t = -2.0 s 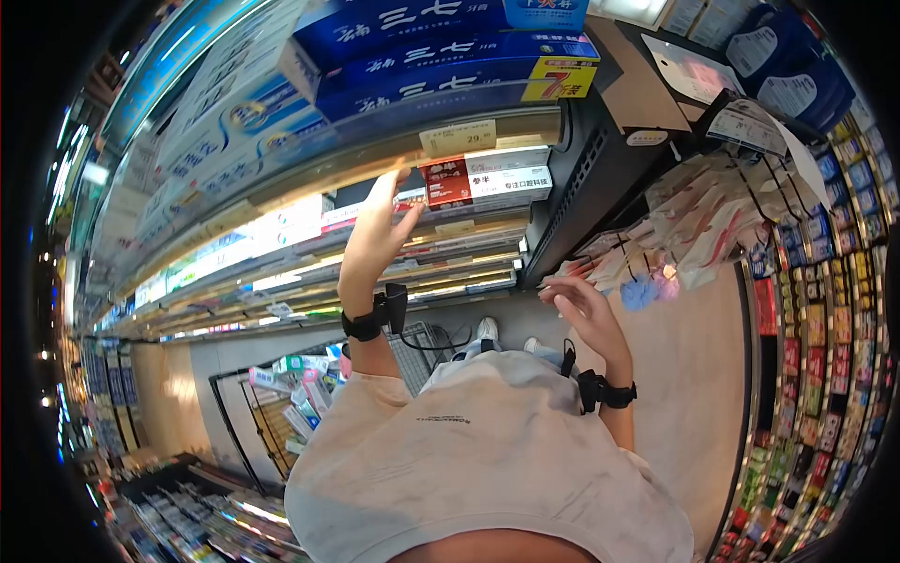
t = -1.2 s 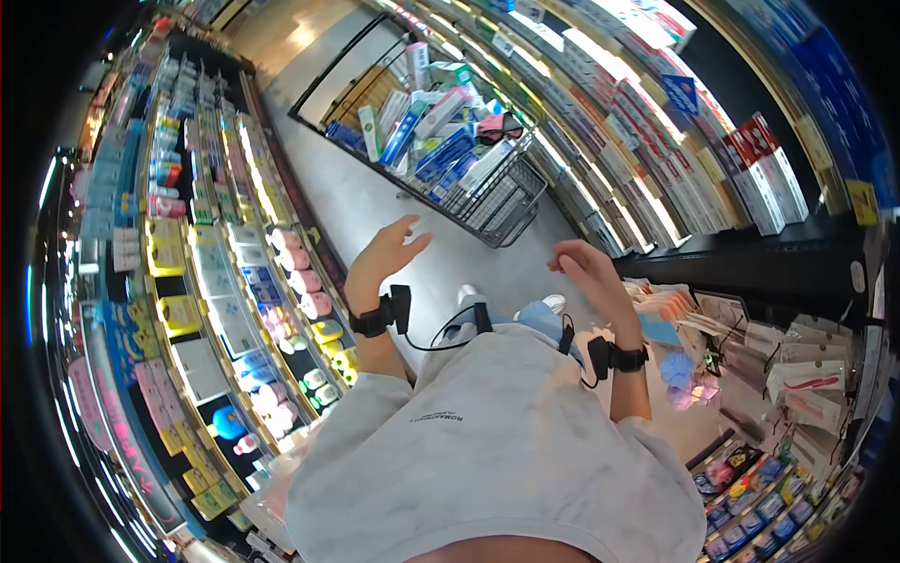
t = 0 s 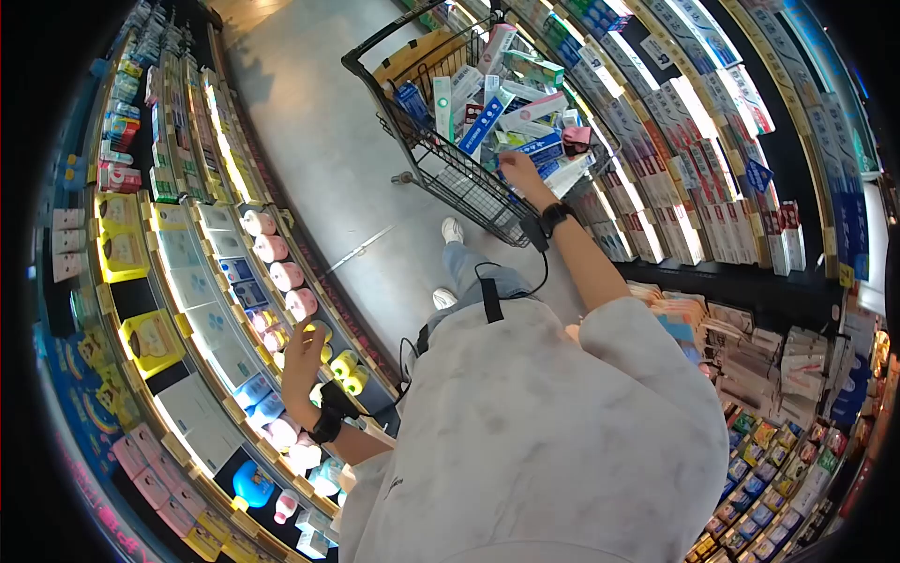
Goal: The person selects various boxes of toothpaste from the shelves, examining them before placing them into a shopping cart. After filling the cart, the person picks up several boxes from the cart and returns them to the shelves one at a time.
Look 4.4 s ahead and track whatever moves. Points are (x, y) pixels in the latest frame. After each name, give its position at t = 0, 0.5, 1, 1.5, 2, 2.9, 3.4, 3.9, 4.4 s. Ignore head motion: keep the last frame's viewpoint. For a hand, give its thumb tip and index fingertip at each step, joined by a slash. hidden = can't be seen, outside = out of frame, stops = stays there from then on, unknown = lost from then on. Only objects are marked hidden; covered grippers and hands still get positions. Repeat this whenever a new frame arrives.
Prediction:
white and blue Sensodyne toothpaste box: hidden hidden hidden hidden hidden (478, 112) (441, 80) (352, 83) (432, 98)
left hand: (323, 328)/(311, 319) (301, 238)/(290, 235) (286, 194)/(279, 195) (281, 207)/(274, 208) (278, 207)/(272, 209) (279, 184)/(276, 183) (263, 164)/(265, 161) (304, 126)/(312, 101) (376, 79)/(377, 74)
right hand: (501, 164)/(497, 158) (467, 159)/(472, 158) (466, 139)/(461, 137) (470, 165)/(471, 161) (466, 151)/(465, 153) (477, 130)/(486, 99) (459, 58)/(478, 49) (369, 71)/(400, 50) (487, 118)/(511, 104)

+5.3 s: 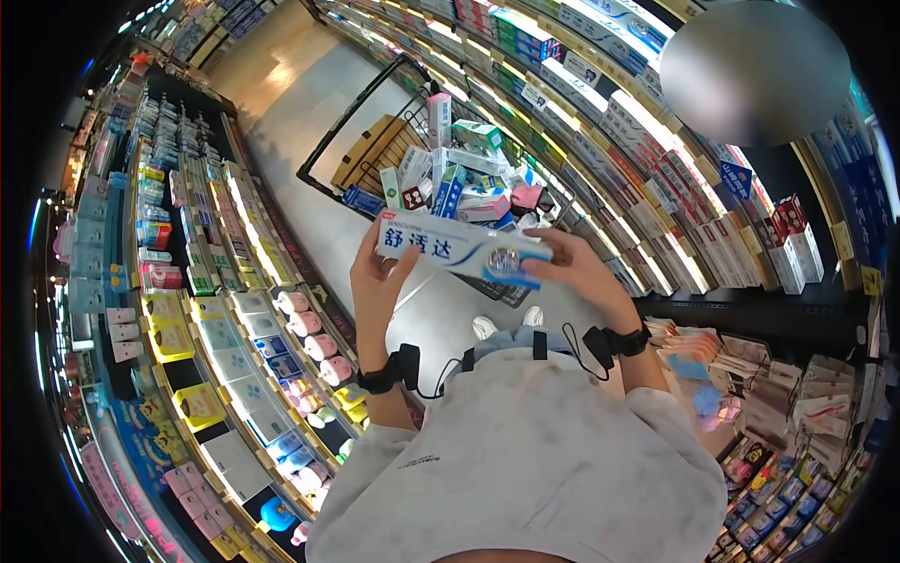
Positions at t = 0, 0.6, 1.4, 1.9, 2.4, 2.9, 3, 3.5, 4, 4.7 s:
white and blue Sensodyne toothpaste box: (461, 249) (519, 179) (657, 47) (657, 22) (641, 4) (626, 0) stops
left hand: (413, 247)/(392, 216) (370, 306)/(368, 287) (428, 239)/(423, 258) (441, 266)/(436, 272) (447, 258)/(436, 266) stops
right hand: (527, 266)/(524, 235) (556, 232)/(563, 215) (686, 99)/(700, 78) (679, 59)/(696, 43) (666, 23)/(673, 25) (663, 23)/(673, 20) (666, 24)/(676, 21) (670, 27)/(679, 20) (662, 22)/(671, 13) (656, 20)/(664, 7)

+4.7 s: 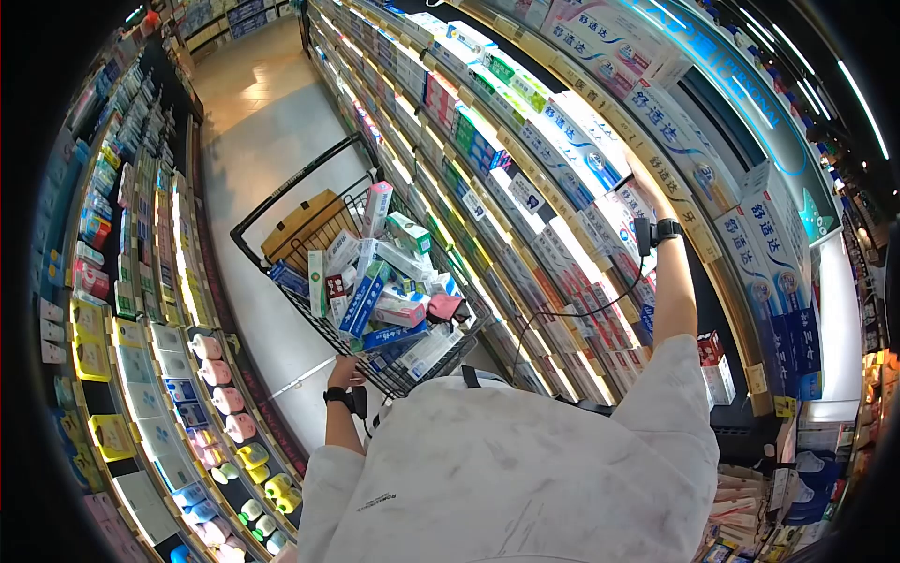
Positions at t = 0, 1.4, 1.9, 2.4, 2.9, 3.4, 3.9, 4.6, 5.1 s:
blue and green Yunnan Baiyao toothpaste box: (392, 335) (392, 335) (392, 335) (392, 335) (392, 335) (397, 342) (404, 355) (337, 387) (185, 414)
left hand: (359, 353)/(348, 357) (355, 356)/(350, 357) (358, 355)/(352, 357) (351, 352)/(350, 355) (293, 399)/(299, 396) (281, 425)/(287, 421) (313, 372)/(318, 368) (351, 402)/(330, 384) (181, 434)/(176, 419)
right hand: (617, 156)/(629, 140) (591, 155)/(605, 131) (593, 154)/(604, 132) (577, 157)/(592, 126) (429, 328)/(431, 313) (419, 354)/(431, 312) (421, 359)/(438, 337) (360, 440)/(373, 411) (209, 396)/(214, 363)

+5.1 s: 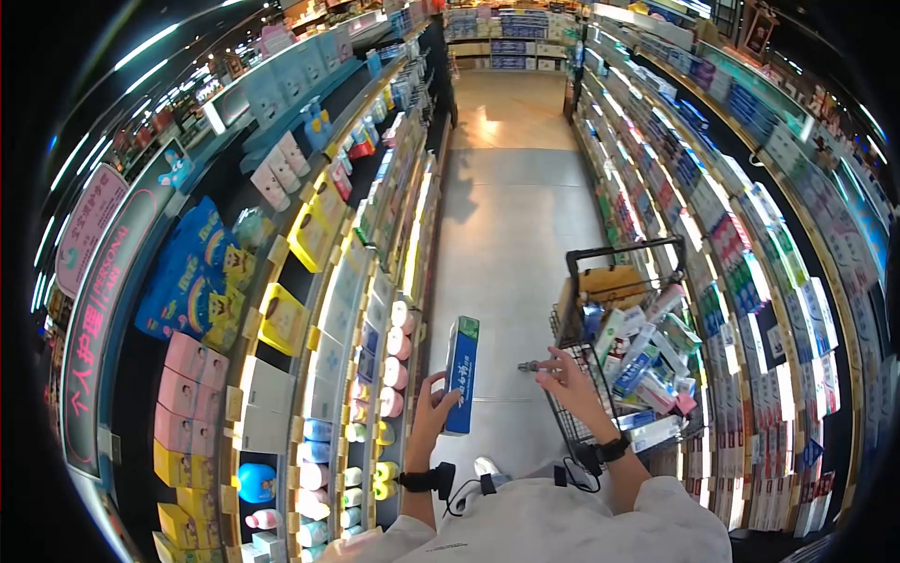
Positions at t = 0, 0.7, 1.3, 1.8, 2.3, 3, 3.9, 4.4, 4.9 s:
blue and green Yunnan Baiyao toothpaste box: (461, 374) (452, 198) (505, 131) (542, 101) (615, 93) (664, 81) (672, 90) stops
left hand: (458, 392)/(446, 373) (441, 202)/(438, 190) (483, 117)/(494, 134) (529, 94)/(524, 98) (603, 88)/(600, 83) (652, 78)/(656, 71) (661, 85)/(662, 80) stops
right hand: (540, 377)/(548, 351) (516, 195)/(511, 194) (527, 122)/(535, 116) (566, 103)/(570, 109) (624, 102)/(638, 103) (669, 92)/(679, 87) (678, 98)/(684, 98) stops

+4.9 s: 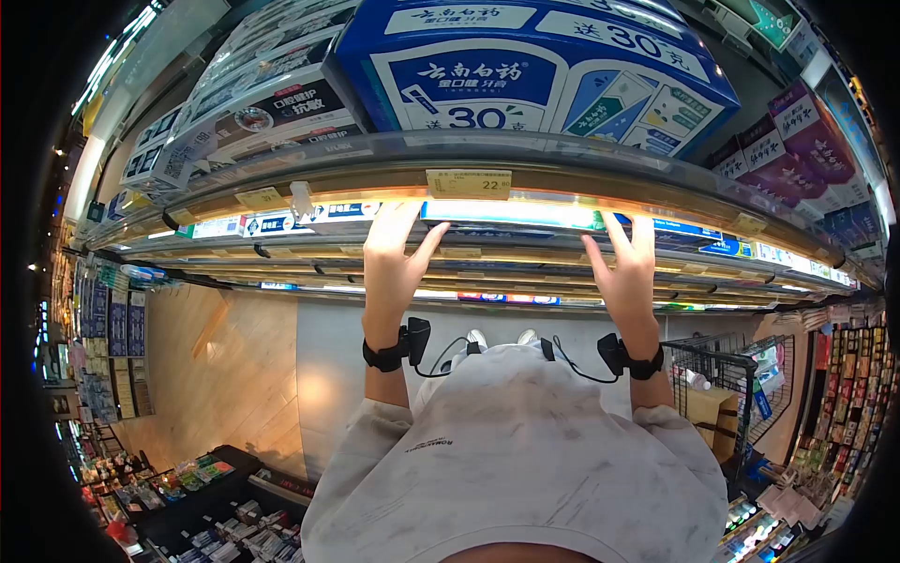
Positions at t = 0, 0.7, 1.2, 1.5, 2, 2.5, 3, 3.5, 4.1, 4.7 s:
left hand: (442, 228)/(423, 203) (443, 226)/(428, 200) (443, 229)/(426, 203) (437, 232)/(428, 210) (498, 271)/(508, 267) (704, 448)/(710, 445) (745, 484)/(749, 483) (741, 463)/(741, 441) (737, 462)/(748, 435) (745, 476)/(747, 453)
right hand: (589, 237)/(603, 211) (588, 236)/(601, 210) (601, 235)/(623, 210) (595, 240)/(614, 216) (657, 355)/(688, 331) (703, 515)/(720, 512) (707, 541)/(716, 538) (766, 507)/(770, 502) (760, 393)/(759, 390) (744, 403)/(743, 401)

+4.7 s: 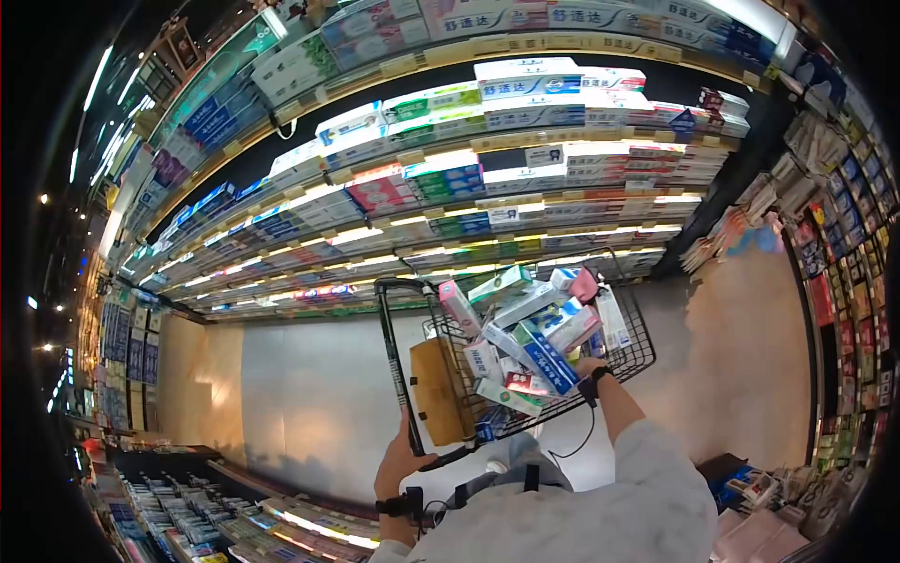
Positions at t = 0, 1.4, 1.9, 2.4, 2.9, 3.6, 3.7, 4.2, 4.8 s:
white and red Sensodyne toothpaste box: hidden (623, 421) (552, 470) (404, 513) (412, 507) (670, 439) (677, 421) (738, 268) (654, 100)
left hand: (436, 456)/(402, 403) (508, 486)/(484, 463) (557, 502)/(533, 475) (426, 530)/(403, 507) (423, 525)/(389, 492) (672, 471)/(657, 440) (679, 455)/(659, 419) (667, 349)/(658, 323) (612, 333)/(592, 325)
right hand: (566, 374)/(577, 373) (646, 442)/(654, 404) (573, 485)/(557, 441) (441, 559)/(431, 521) (460, 547)/(447, 521) (669, 482)/(670, 455) (687, 458)/(688, 435) (758, 306)/(763, 283) (683, 115)/(684, 94)

